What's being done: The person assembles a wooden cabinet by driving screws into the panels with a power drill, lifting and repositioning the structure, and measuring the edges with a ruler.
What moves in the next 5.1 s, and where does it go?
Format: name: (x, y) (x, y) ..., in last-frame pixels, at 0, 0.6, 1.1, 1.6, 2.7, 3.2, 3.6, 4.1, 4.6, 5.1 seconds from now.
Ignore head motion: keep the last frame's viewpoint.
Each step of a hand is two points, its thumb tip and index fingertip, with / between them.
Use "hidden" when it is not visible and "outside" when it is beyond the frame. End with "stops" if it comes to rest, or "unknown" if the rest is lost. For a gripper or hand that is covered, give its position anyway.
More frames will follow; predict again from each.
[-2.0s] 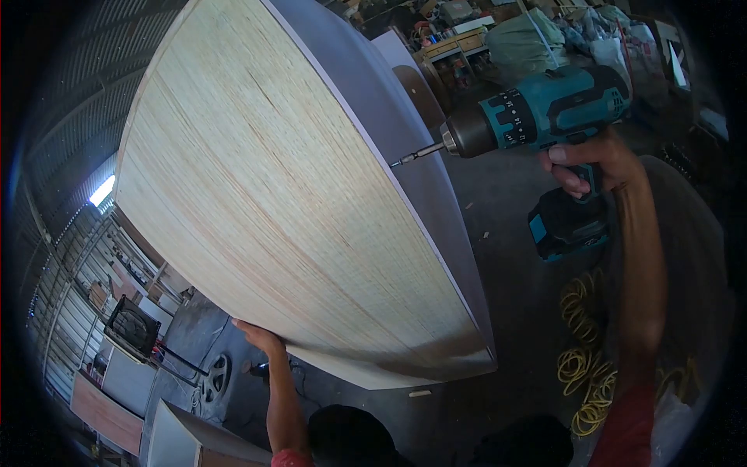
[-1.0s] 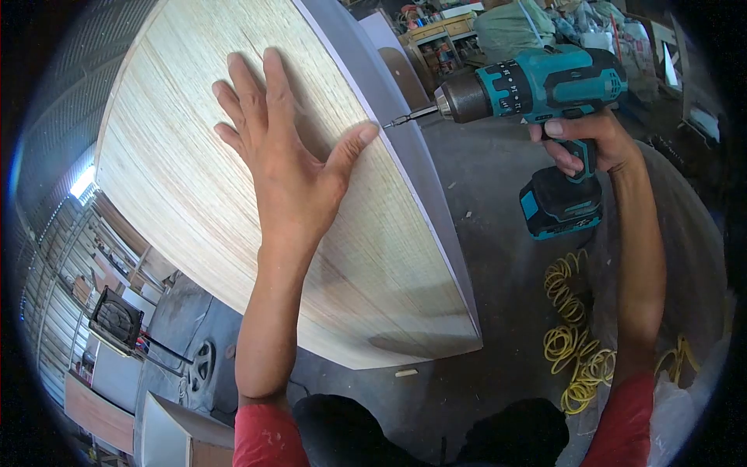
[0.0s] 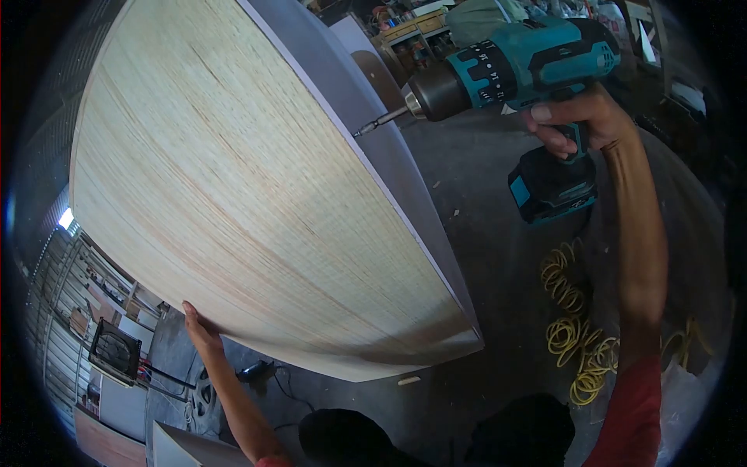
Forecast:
teal cordless drill: (528, 70) (525, 75) (550, 107) (562, 279) (565, 340) (545, 364) (547, 362) (560, 359) (574, 361) (578, 345)
small metal screw: hidden hidden hidden hidden hidden hidden hidden hidden (522, 313) (500, 298)
left hand: (182, 301)/(192, 288) (182, 302)/(192, 289) (233, 274)/(186, 245) (285, 96)/(253, 17) (397, 260)/(433, 224) (490, 374)/(488, 366) (489, 366)/(488, 362) (501, 353)/(502, 353) (518, 312)/(525, 315) (505, 296)/(513, 300)
right hand: (535, 106)/(534, 116) (527, 117)/(526, 124) (553, 150)/(531, 142) (544, 295)/(547, 289) (549, 341)/(550, 345) (544, 365)/(547, 356) (534, 366)/(544, 349) (544, 365)/(550, 357) (559, 370)/(557, 365) (563, 357)/(564, 347)

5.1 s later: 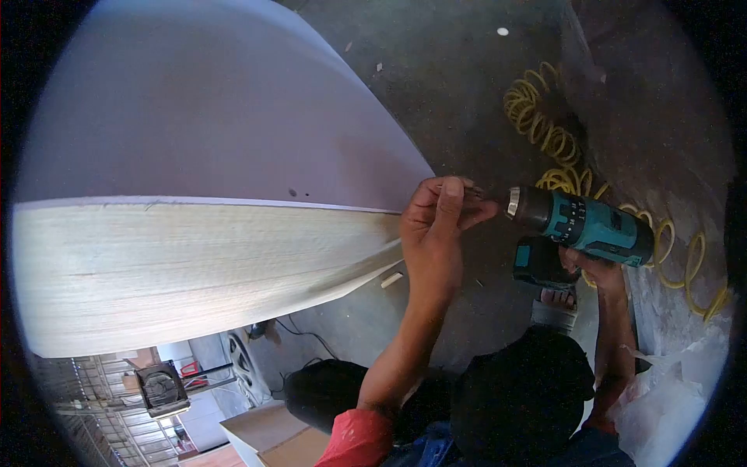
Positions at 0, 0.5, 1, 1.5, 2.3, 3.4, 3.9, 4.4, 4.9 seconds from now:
teal cordless drill: (587, 228) (560, 151) (528, 103) (505, 70) (494, 61) (503, 67) (495, 64) stops
small metal screw: (425, 182) (335, 179) (310, 183) (304, 191) stops
left hand: (446, 179)/(464, 180) (344, 195)/(363, 158) (303, 203)/(327, 161) (297, 257)/(313, 219) (263, 212)/(254, 193) (272, 202)/(270, 192) (283, 205)/(270, 181) (287, 202)/(270, 186) (293, 208)/(272, 189)
right hand: (567, 247)/(567, 229) (555, 200)/(534, 181) (528, 160)/(508, 142) (522, 127)/(501, 114) (523, 115)/(501, 99) (533, 109)/(513, 92) (531, 107)/(502, 87) (535, 107)/(503, 85) (521, 112)/(509, 90)

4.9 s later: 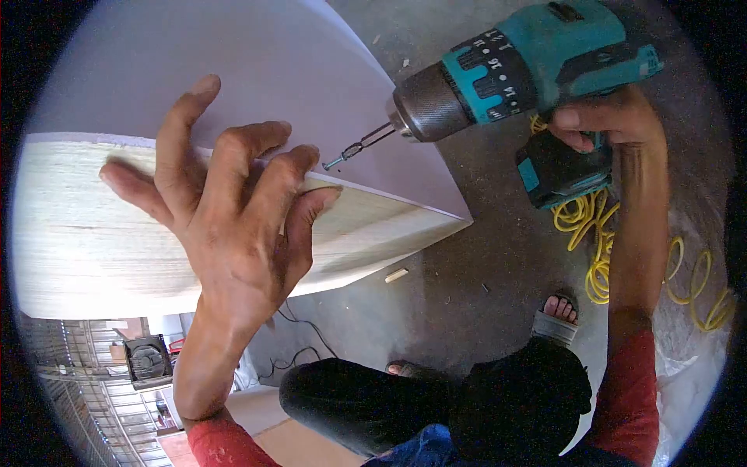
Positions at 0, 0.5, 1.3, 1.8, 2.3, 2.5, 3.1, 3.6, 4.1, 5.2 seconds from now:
teal cordless drill: (539, 68) (537, 70) (527, 74) (525, 86) (545, 111) (550, 104) (537, 87) (526, 82) (604, 192) (592, 254)
small metal screw: (333, 162) (331, 166) (329, 170) (323, 178) (333, 179) (331, 177) (326, 174) (289, 170) stops
small metal screw: (486, 287) (486, 287) (486, 287) (486, 287) (486, 287) (486, 287) (486, 287) (486, 287) (486, 287) (512, 209)
left hand: (324, 181)/(307, 156) (321, 174)/(312, 165) (308, 174)/(307, 170) (242, 158)/(205, 104) (160, 231)/(100, 221) (121, 309)/(117, 305) (130, 317)/(139, 296) (130, 309)/(117, 306) (394, 240)/(402, 221) (505, 202)/(511, 199)
right hand: (562, 117)/(550, 96) (557, 122)/(549, 103) (542, 128)/(540, 108) (542, 124)/(536, 92) (554, 149)/(543, 102) (566, 154)/(552, 100) (536, 141)/(554, 126) (524, 136)/(529, 126) (586, 221)/(578, 205) (572, 268)/(569, 265)

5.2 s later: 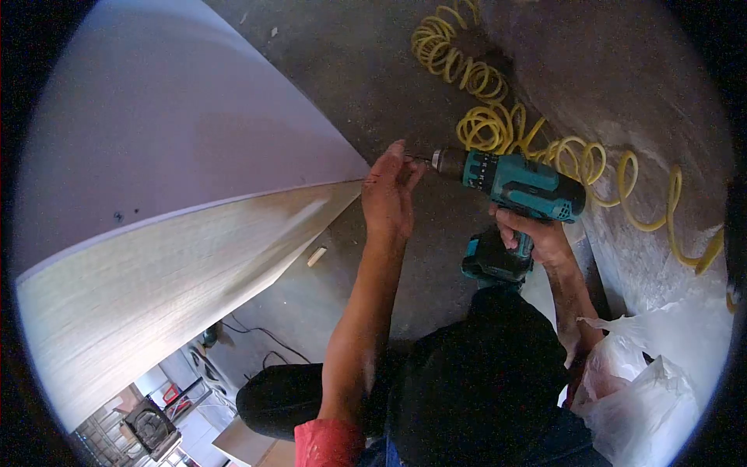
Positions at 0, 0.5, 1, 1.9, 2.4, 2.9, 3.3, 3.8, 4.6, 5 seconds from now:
teal cordless drill: (522, 187) (520, 194) (521, 184) (462, 104) (440, 102) (429, 88) (424, 89) (424, 91) (415, 94) (413, 89)
small metal screw: (407, 156) (405, 161) (394, 135) (330, 169) (309, 176) (306, 177) (305, 179) (305, 180) (304, 182) hidden
left hand: (398, 151)/(405, 145) (391, 155)/(401, 152) (363, 184)/(364, 190) (342, 183)/(345, 190) stops
right hand: (500, 210)/(496, 205) (499, 215)/(495, 210) (498, 206)/(489, 203) (470, 135)/(459, 142) (442, 132)/(437, 141) (433, 124)/(438, 129) (427, 127)/(434, 128) (427, 130)/(433, 130) (421, 134)/(426, 132) (414, 131)/(426, 126)

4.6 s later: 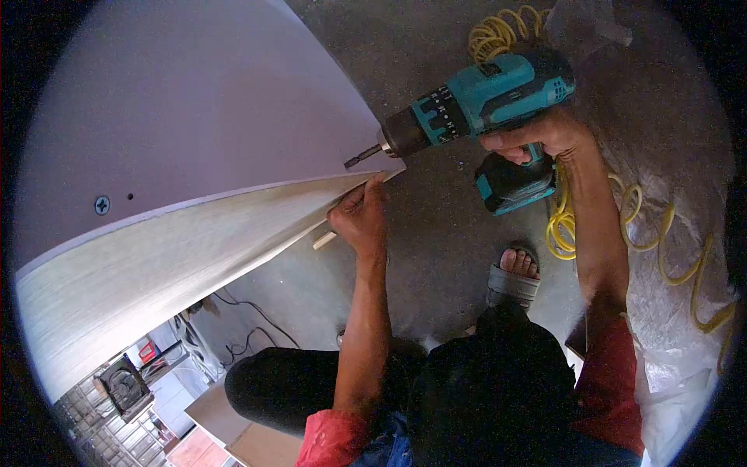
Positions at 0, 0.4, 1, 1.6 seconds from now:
teal cordless drill: (493, 99) (494, 95) (516, 76) (471, 162)
left hand: (373, 174)/(374, 180) (377, 173)/(377, 180) (380, 173)/(378, 184) (389, 177)/(389, 184)
right hand: (491, 144)/(494, 142) (487, 140)/(497, 137) (503, 116)/(494, 93) (438, 187)/(445, 168)

